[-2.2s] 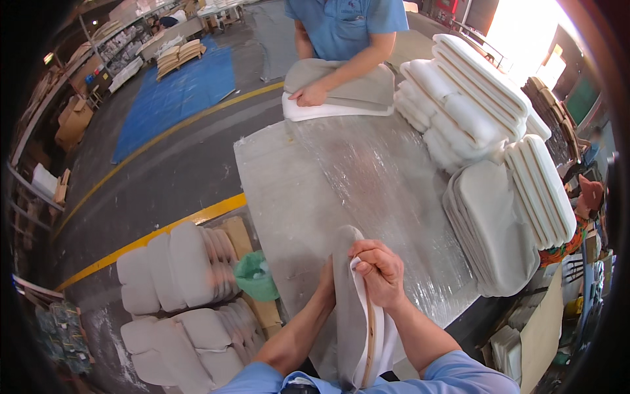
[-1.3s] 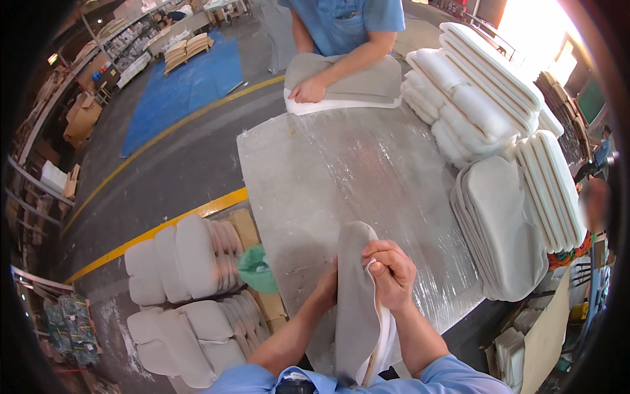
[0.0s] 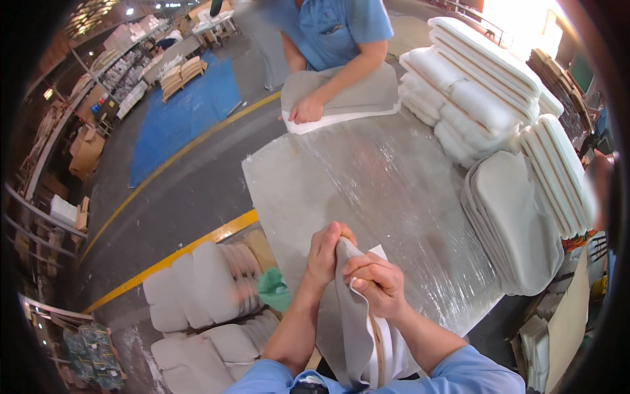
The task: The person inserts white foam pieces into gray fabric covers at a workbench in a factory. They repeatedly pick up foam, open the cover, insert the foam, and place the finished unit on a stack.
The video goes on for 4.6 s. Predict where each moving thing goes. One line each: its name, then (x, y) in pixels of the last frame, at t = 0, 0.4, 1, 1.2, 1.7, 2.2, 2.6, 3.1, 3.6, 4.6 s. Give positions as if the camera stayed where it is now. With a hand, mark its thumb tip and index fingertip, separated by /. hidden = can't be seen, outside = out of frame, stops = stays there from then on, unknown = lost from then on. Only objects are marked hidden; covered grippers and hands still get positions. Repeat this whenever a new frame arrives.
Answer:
gray covered foam cushion: (364, 315) (340, 323) (324, 339) (324, 341) (319, 348) (325, 372) (361, 354) (340, 361) (398, 304) (400, 359)
left hand: (331, 223)/(350, 245) (278, 233)/(300, 244) (212, 323)/(220, 306) (212, 330)/(220, 312) (209, 341)/(223, 326) (239, 377)/(252, 361) (242, 329)/(263, 321) (252, 323)/(278, 324) (359, 296)/(376, 288) (412, 345)/(402, 337)
right hand: (351, 281)/(351, 282) (394, 285)/(385, 273) (416, 341)/(394, 335) (415, 339)/(391, 332) (408, 334)/(384, 341) (399, 335)/(396, 327) (456, 324)/(439, 323) (387, 382)/(386, 353) (405, 384)/(428, 348) (424, 357)/(417, 352)

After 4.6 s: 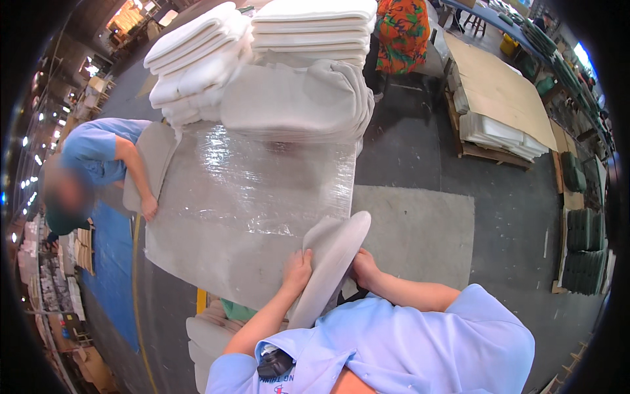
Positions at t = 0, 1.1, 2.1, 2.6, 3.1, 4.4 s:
gray covered foam cushion: (328, 268) (353, 268) (344, 274) (346, 275) (344, 275) (312, 284)
left hand: (314, 252)/(311, 253) (325, 242)/(318, 250) (307, 289)/(305, 296) (299, 284)/(302, 294) (297, 282)/(294, 287) (251, 334)/(259, 322)
right hand: (346, 248)/(341, 249) (338, 238)/(334, 240) (341, 213)/(348, 212) (326, 222)/(335, 226) (317, 224)/(323, 223) (319, 289)/(297, 274)

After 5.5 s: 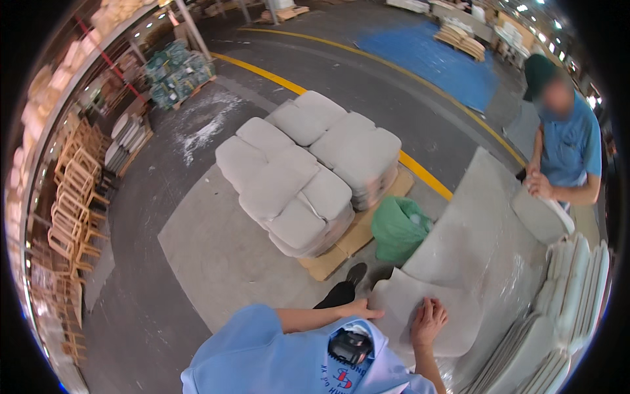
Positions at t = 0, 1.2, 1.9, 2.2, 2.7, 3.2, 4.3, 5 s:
gray covered foam cushion: (428, 310) (365, 235) (319, 210) (316, 211) (316, 206) (315, 207) (326, 219) (326, 219)
gray covered foam cushion: (279, 183) (279, 183) (279, 183) (280, 178) (280, 174) (280, 170) (287, 178) (287, 178)
left hand: (388, 314)/(379, 310) (310, 245)/(319, 254) (249, 221)/(250, 219) (261, 208)/(256, 214) (260, 207)/(252, 202) (257, 199)/(261, 199) (291, 232)/(289, 235) (334, 353)/(339, 345)
right hand: (422, 309)/(428, 298) (354, 258)/(362, 253) (323, 237)/(342, 246) (321, 230)/(340, 232) (320, 223)/(338, 219) (320, 228)/(337, 225) (317, 272)/(320, 277) outside

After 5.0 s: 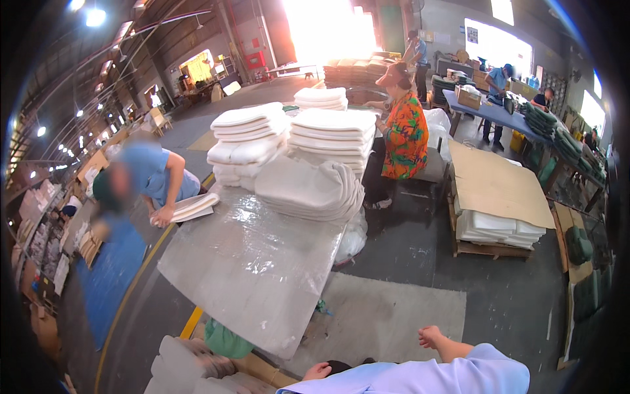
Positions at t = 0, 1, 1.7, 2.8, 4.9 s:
white foam piece: (334, 120) (334, 120) (334, 120) (270, 272) (277, 300)
left hand: (335, 362)/(333, 359) (300, 280)/(296, 279) (303, 261)/(298, 266) (219, 307)/(216, 310) (241, 337)/(231, 344)
right hand: (415, 331)/(417, 331) (374, 144)/(373, 143) (365, 108)/(360, 119) (310, 230)/(300, 227) (299, 250)/(302, 242)

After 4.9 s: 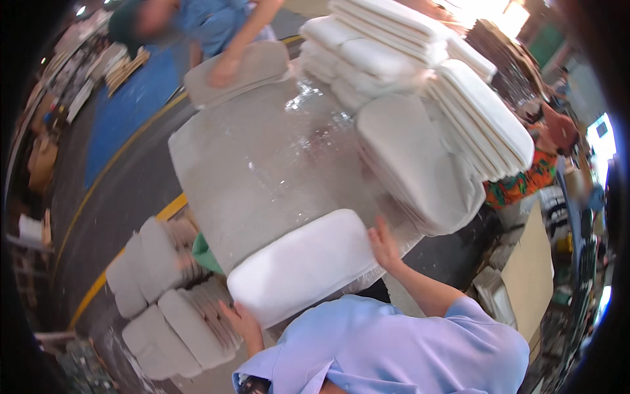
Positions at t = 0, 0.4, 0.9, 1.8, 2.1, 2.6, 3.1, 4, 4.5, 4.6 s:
white foam piece: (303, 266) (304, 267) (308, 262) (313, 287) (318, 284) (320, 288) (325, 286) (316, 298) stops
gray fabric cover: (418, 158) (418, 158) (418, 158) (418, 158) (418, 158) (416, 152) (401, 160) (301, 212) (317, 225) (321, 222)
left hand: (242, 297)/(227, 293) (217, 293)/(231, 292) (224, 268)/(240, 267) (314, 295)/(304, 270) (325, 295)/(314, 272) (326, 303)/(318, 277) (327, 303)/(320, 281) (272, 264)/(241, 238) (239, 260)/(257, 245) (236, 260)/(257, 240)
right hand: (366, 234)/(374, 220) (370, 209)/(364, 215) (356, 195)/(351, 206) (383, 231)/(370, 240) (380, 222)/(379, 218) (379, 165)/(387, 149) (389, 199)/(385, 186) (378, 148)/(354, 157) (356, 158)/(345, 147) (366, 155)/(358, 146)

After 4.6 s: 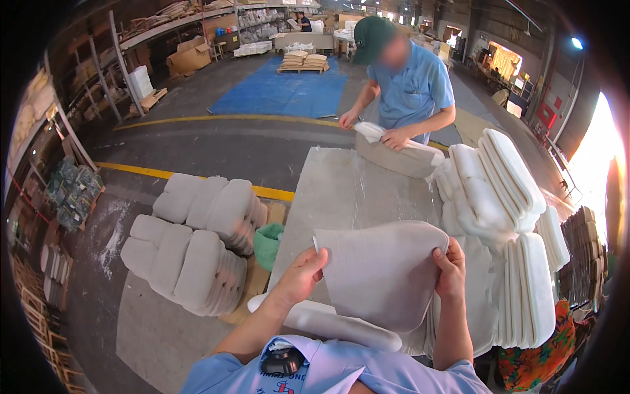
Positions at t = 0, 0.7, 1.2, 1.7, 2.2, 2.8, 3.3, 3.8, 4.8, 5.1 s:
gray fabric cover: (381, 272) (374, 268) (359, 297) (362, 302) (370, 297) (350, 254) (361, 254) (380, 251) (378, 277) (371, 278)
left hand: (322, 248)/(340, 249) (364, 283)/(376, 271) (363, 294)/(366, 299) (321, 304)/(334, 300) (306, 287)/(314, 285) (331, 214)/(341, 210) (349, 245)/(334, 194) (336, 243)/(328, 218) (348, 282)/(366, 270) (349, 291)/(363, 265)
right hand: (436, 250)/(435, 242) (411, 259)/(402, 236) (377, 278)/(378, 277) (416, 278)/(417, 279) (437, 283)/(437, 284) (390, 278)/(395, 262) (355, 224)/(355, 230) (390, 210)/(391, 220) (415, 253)/(406, 254) (412, 251)/(406, 254)

